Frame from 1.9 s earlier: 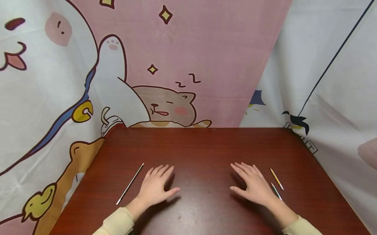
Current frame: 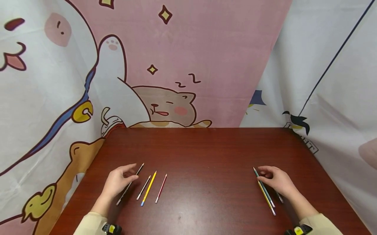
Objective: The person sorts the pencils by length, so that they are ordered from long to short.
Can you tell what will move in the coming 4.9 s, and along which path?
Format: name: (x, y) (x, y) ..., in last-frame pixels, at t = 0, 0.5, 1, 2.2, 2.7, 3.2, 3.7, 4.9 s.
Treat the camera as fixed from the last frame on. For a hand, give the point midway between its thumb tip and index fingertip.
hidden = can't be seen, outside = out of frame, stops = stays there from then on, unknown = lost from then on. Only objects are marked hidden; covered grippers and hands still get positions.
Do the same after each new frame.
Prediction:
long black pencil: (130, 184) (130, 184) (130, 184) (130, 184) (130, 183) (131, 182) (132, 181) (149, 174)
long teal pencil: (264, 187) (264, 187) (264, 187) (264, 183) (265, 182) (263, 178) (259, 176) (237, 176)
left hand: (140, 171) (139, 174) (139, 177) (138, 178) (138, 178) (138, 176) (138, 175) (154, 169)
right hand: (263, 174) (262, 175) (261, 175) (262, 174) (263, 173) (262, 169) (261, 166) (242, 166)

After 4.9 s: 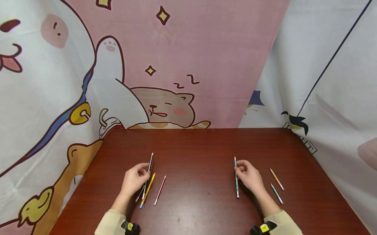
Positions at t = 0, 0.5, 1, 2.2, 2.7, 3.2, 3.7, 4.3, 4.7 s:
long black pencil: (148, 176) (159, 173) (168, 168) (171, 159) stops
long teal pencil: (236, 177) (229, 179) (221, 178) (208, 176) (206, 176) (198, 173) (192, 169) (188, 166) (185, 164)
left hand: (153, 170) (164, 167) (173, 162) (176, 154) stops
right hand: (241, 167) (233, 168) (224, 168) (211, 166) (209, 165) (202, 164) (196, 160) (191, 158) (189, 156)

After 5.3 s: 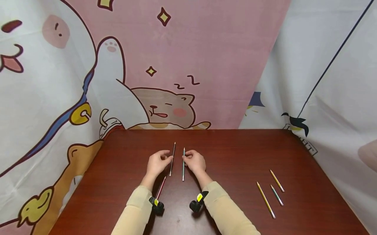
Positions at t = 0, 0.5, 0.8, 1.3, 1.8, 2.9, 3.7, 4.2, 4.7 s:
left hand: (175, 155) (177, 159) (176, 161) (172, 168) (163, 168) (154, 174) (154, 179) (155, 182) (155, 184)
right hand: (188, 156) (188, 158) (187, 160) (187, 164) (185, 162) (183, 160) (185, 164) (197, 171) (216, 176)

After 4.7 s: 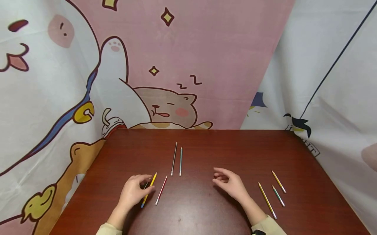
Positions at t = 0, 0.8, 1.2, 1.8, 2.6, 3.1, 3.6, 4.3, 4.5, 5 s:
thick yellow pencil with blue end: (149, 190) (149, 190) (149, 189) (149, 189) (152, 189) (152, 188) (152, 187) (154, 184) (154, 184) (156, 182)
thin yellow striped pencil: (267, 200) (267, 200) (267, 200) (266, 197) (267, 197) (265, 196) (264, 195) (262, 190) (262, 191) (258, 189)
right hand: (218, 176) (248, 183) (263, 188) (267, 193) (267, 195) (267, 194) (266, 192) (265, 189) (264, 187) (261, 185)

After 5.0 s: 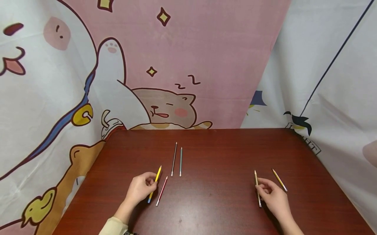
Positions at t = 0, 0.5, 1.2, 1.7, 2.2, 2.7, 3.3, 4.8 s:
thick yellow pencil with blue end: (155, 184) (161, 182) (170, 178) (177, 176) (184, 174) (186, 168) (187, 164) (188, 164)
thin yellow striped pencil: (257, 189) (250, 187) (239, 183) (232, 180) (226, 178) (222, 176) (220, 176) (212, 171)
left hand: (160, 181) (166, 179) (174, 176) (182, 174) (188, 171) (190, 165) (191, 162) (193, 161)
right hand: (261, 184) (254, 182) (242, 179) (235, 176) (229, 173) (226, 172) (223, 171) (216, 168)

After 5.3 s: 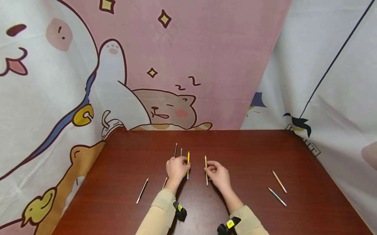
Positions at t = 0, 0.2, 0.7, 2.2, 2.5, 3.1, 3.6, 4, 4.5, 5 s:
thin yellow striped pencil: (206, 170) (204, 169) (202, 168) (195, 167) stops
left hand: (192, 162) (192, 162) (193, 161) (190, 168) (189, 169) (179, 171) (168, 175) (165, 178) (159, 178) (153, 175)
right hand: (210, 167) (208, 165) (206, 164) (199, 163) (199, 163) (200, 164) (205, 168) (211, 173) (222, 177) (237, 179)

